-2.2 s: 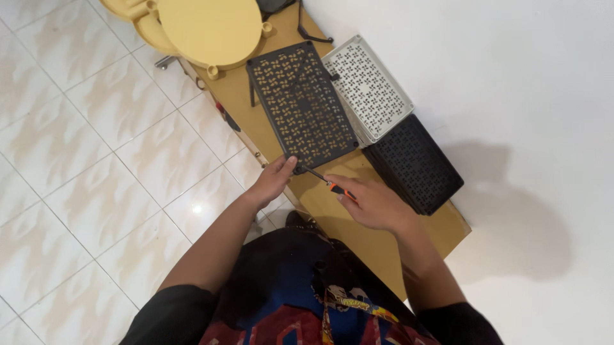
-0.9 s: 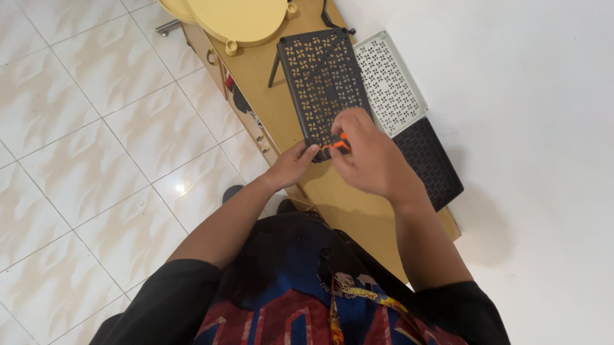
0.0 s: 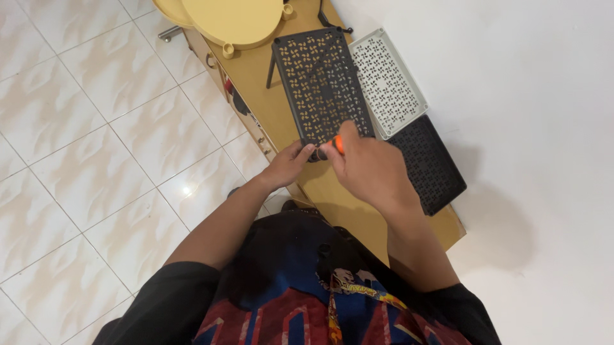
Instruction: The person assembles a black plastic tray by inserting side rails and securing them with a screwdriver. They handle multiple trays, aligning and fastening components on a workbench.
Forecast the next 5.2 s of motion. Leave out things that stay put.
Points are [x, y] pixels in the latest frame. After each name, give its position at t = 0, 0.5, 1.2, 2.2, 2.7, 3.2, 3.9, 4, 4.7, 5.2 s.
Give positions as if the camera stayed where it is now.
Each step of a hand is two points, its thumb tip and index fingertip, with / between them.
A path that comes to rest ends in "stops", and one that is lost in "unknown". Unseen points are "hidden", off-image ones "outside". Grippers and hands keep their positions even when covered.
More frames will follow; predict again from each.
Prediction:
orange and black screwdriver: [334, 146] [332, 139] [352, 154] [387, 151] [386, 146] [388, 140] [385, 140] [382, 138] [392, 141] [390, 142]
left hand: [311, 146]/[318, 146] [312, 146]/[316, 147] [311, 147]/[315, 147] [346, 166]/[358, 133] [345, 160]/[358, 134] [347, 161]/[359, 135] [351, 161]/[357, 134] [350, 159]/[356, 132] [341, 158]/[357, 133] [339, 157]/[356, 132]
right hand: [329, 150]/[350, 145] [324, 134]/[344, 135] [328, 152]/[325, 144] [367, 144]/[372, 148] [364, 142]/[370, 145] [378, 138]/[385, 119] [382, 140]/[390, 133] [379, 141]/[389, 119] [389, 136]/[410, 143] [381, 141]/[391, 122]

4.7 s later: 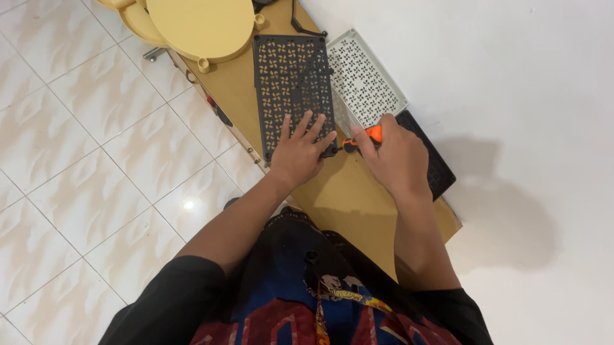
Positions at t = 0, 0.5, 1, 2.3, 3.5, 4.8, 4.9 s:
black perforated plastic tray with attached rails: [295, 96] [294, 96] [297, 100] [287, 129] [335, 177] [341, 177] [342, 178]
orange and black screwdriver: [364, 138] [358, 140] [360, 149] [363, 167] [386, 172] [306, 150] [310, 151]
left hand: [321, 160]/[334, 134] [319, 159]/[333, 133] [298, 139]/[305, 115] [256, 115]/[254, 110] [302, 177]/[280, 185] [296, 176]/[290, 145] [298, 177]/[288, 144]
right hand: [360, 133]/[382, 138] [348, 140]/[356, 120] [338, 149]/[340, 147] [348, 163]/[350, 159] [362, 163]/[363, 152] [284, 153]/[289, 144] [286, 148]/[295, 136]

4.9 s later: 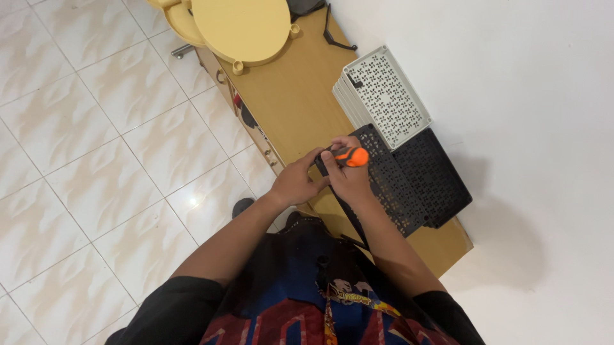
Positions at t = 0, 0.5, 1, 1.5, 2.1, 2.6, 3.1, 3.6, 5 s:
black perforated plastic tray with attached rails: [374, 187] [374, 185] [375, 189] [374, 187] [371, 186] [371, 188] [371, 189] [355, 185] [339, 165]
orange and black screwdriver: [347, 157] [346, 158] [409, 120] [398, 107] [398, 115] [392, 128] [494, 190] [433, 233] hidden
left hand: [331, 181]/[323, 148] [330, 181]/[326, 150] [335, 180]/[323, 149] [333, 179]/[320, 147] [331, 177]/[320, 146] [332, 178]/[321, 148] [332, 181]/[320, 149] [316, 175]/[313, 162] [308, 195]/[312, 169]
right hand: [323, 152]/[333, 140] [325, 154]/[325, 149] [392, 113]/[389, 114] [378, 111]/[383, 110] [380, 115]/[377, 116] [368, 120]/[376, 121] [479, 189]/[465, 195] [424, 233]/[421, 232] [408, 187]/[408, 186]

